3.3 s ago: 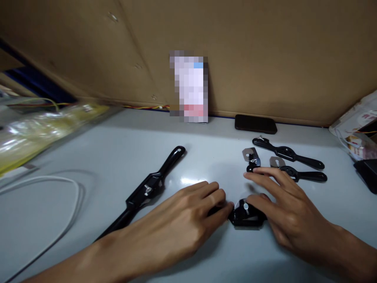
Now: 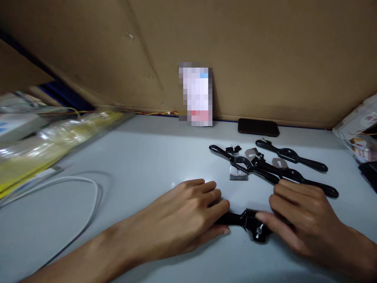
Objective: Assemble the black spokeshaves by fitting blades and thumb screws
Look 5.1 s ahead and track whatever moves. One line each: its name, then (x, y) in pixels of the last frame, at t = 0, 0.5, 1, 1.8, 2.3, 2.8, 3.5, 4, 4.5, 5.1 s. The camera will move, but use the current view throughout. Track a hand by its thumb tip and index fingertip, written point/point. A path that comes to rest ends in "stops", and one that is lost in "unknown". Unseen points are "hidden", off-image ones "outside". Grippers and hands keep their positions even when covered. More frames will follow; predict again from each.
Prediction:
black spokeshave body: (254, 223) (245, 235) (251, 219) (246, 227) (248, 224) (248, 224) (248, 223) (249, 224) (249, 221) (249, 228)
slotted steel blade: hidden hidden hidden hidden hidden hidden hidden (249, 212) (251, 195) (255, 193)
black cap iron: (258, 231) (254, 221) (251, 213) (246, 220) (247, 217) (247, 217) (247, 216) (254, 204) (254, 187) (256, 186)
left hand: (228, 225)/(215, 220) (235, 241)/(231, 222) (232, 232)/(232, 226) (228, 215)/(232, 212) (225, 216)/(232, 217) (224, 216)/(236, 215) (225, 216)/(234, 215) (224, 216)/(233, 215) (224, 217)/(233, 216) (234, 226)/(235, 222)
right hand: (258, 209)/(269, 218) (257, 235)/(250, 247) (250, 214)/(261, 218) (263, 213)/(257, 221) (275, 207)/(245, 174) (279, 210)/(240, 182) (273, 207)/(246, 184) (264, 184)/(259, 179) (261, 192)/(252, 182) (259, 190)/(257, 194)

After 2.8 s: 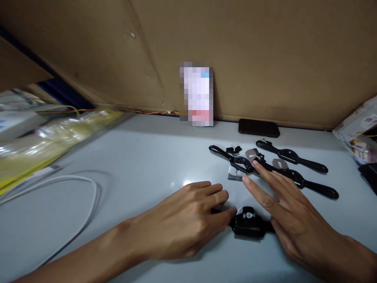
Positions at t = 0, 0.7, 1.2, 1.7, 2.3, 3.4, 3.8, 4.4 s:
black spokeshave body: (249, 225) (248, 224) (249, 225) (250, 222) (250, 230) (212, 198) (157, 158) (154, 148)
slotted steel blade: hidden hidden (249, 213) (252, 196) (256, 194) stops
black cap iron: (248, 218) (248, 217) (255, 205) (254, 188) (256, 187) (265, 184) stops
left hand: (225, 217)/(236, 216) (225, 217)/(234, 216) (225, 217)/(234, 216) (224, 218)/(233, 217) (235, 227)/(235, 223) (196, 191)/(191, 200) (134, 158)/(140, 161) (201, 178)/(220, 173)
right hand: (280, 211)/(241, 183) (274, 208)/(247, 185) (265, 185)/(260, 180) (262, 193)/(252, 183) (260, 191)/(257, 195) unknown

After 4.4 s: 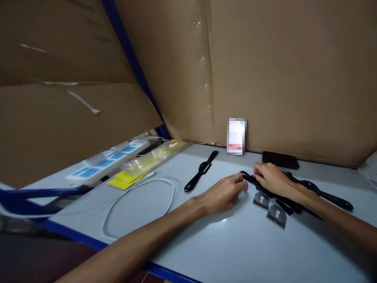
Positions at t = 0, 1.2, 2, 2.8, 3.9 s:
black spokeshave body: (309, 187) (314, 183) (276, 210) (265, 227) (270, 228)
slotted steel blade: (277, 215) (277, 215) (277, 215) (275, 198) (280, 207)
left hand: (231, 195)/(245, 194) (243, 191)/(253, 191) (252, 211)/(260, 204) (248, 223)/(247, 226) (252, 226)/(249, 233)
right hand: (255, 173)/(253, 175) (315, 187)/(320, 192) (279, 222)/(272, 200) (288, 208)/(275, 200) (280, 205)/(283, 203)

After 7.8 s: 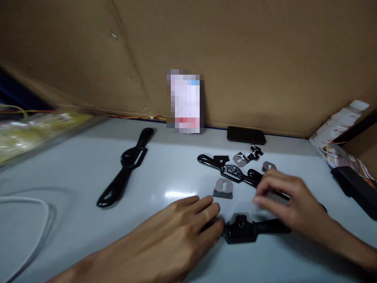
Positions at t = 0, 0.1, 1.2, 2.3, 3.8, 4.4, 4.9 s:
black spokeshave body: (240, 231) (239, 230) (242, 227) (243, 235) (243, 237) (234, 236) (231, 229)
black cap iron: (240, 226) (240, 226) (241, 222) (240, 230) (243, 233) (235, 231) (232, 225)
silver thumb screw: hidden (270, 168) (247, 207) hidden (245, 232) (235, 229) (232, 223)
left hand: (208, 232)/(211, 241) (204, 233)/(214, 240) (211, 226)/(224, 227) (201, 242)/(215, 243) (213, 241)/(229, 231) (227, 247)/(236, 214) (226, 238)/(232, 213)
right hand: (252, 195)/(258, 201) (272, 164)/(275, 173) (248, 201)/(245, 209) (243, 217)/(238, 229) (247, 221)/(249, 236) (251, 240)/(240, 230) (249, 231)/(232, 215)

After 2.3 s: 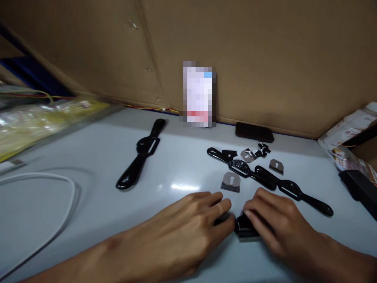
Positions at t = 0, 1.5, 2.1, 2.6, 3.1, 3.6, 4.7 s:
black spokeshave body: (249, 228) (249, 230) (240, 228) (239, 221) (241, 223) stops
black cap iron: (246, 222) (249, 226) (241, 223) (239, 217) (242, 220) (240, 225) (241, 223)
silver thumb screw: hidden (252, 224) (241, 222) (239, 216) (242, 218) hidden (237, 217)
left hand: (209, 230)/(222, 232) (220, 230)/(236, 223) (234, 237)/(243, 208) (233, 229)/(240, 207) (238, 234)/(238, 217) (237, 243)/(237, 220) (237, 242)/(237, 219)
right hand: (250, 210)/(245, 222) (254, 215)/(255, 229) (256, 234)/(246, 223) (256, 224)/(240, 208) (240, 224)/(244, 216) (249, 217)/(234, 222) (246, 215)/(237, 225)

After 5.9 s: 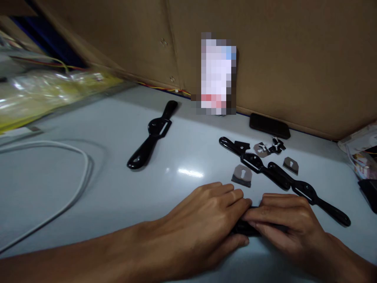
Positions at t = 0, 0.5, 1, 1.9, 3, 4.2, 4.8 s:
black spokeshave body: (247, 222) (249, 223) (251, 223) (249, 224) (249, 223) (248, 217) (242, 206)
black cap iron: hidden (249, 221) (252, 220) (250, 220) (250, 219) (249, 212) (243, 203)
silver thumb screw: hidden (250, 215) (253, 216) (253, 216) (253, 216) (249, 211) (240, 203)
left hand: (245, 231)/(244, 220) (243, 233)/(244, 217) (242, 233)/(246, 217) (243, 233)/(248, 213) (242, 230)/(247, 214) (235, 223)/(247, 203) (235, 202)/(247, 194)
right hand: (252, 216)/(236, 226) (256, 206)/(259, 221) (262, 209)/(254, 216) (265, 220)/(249, 216) (258, 221)/(251, 216) (264, 221)/(268, 215) (270, 213)/(253, 215)

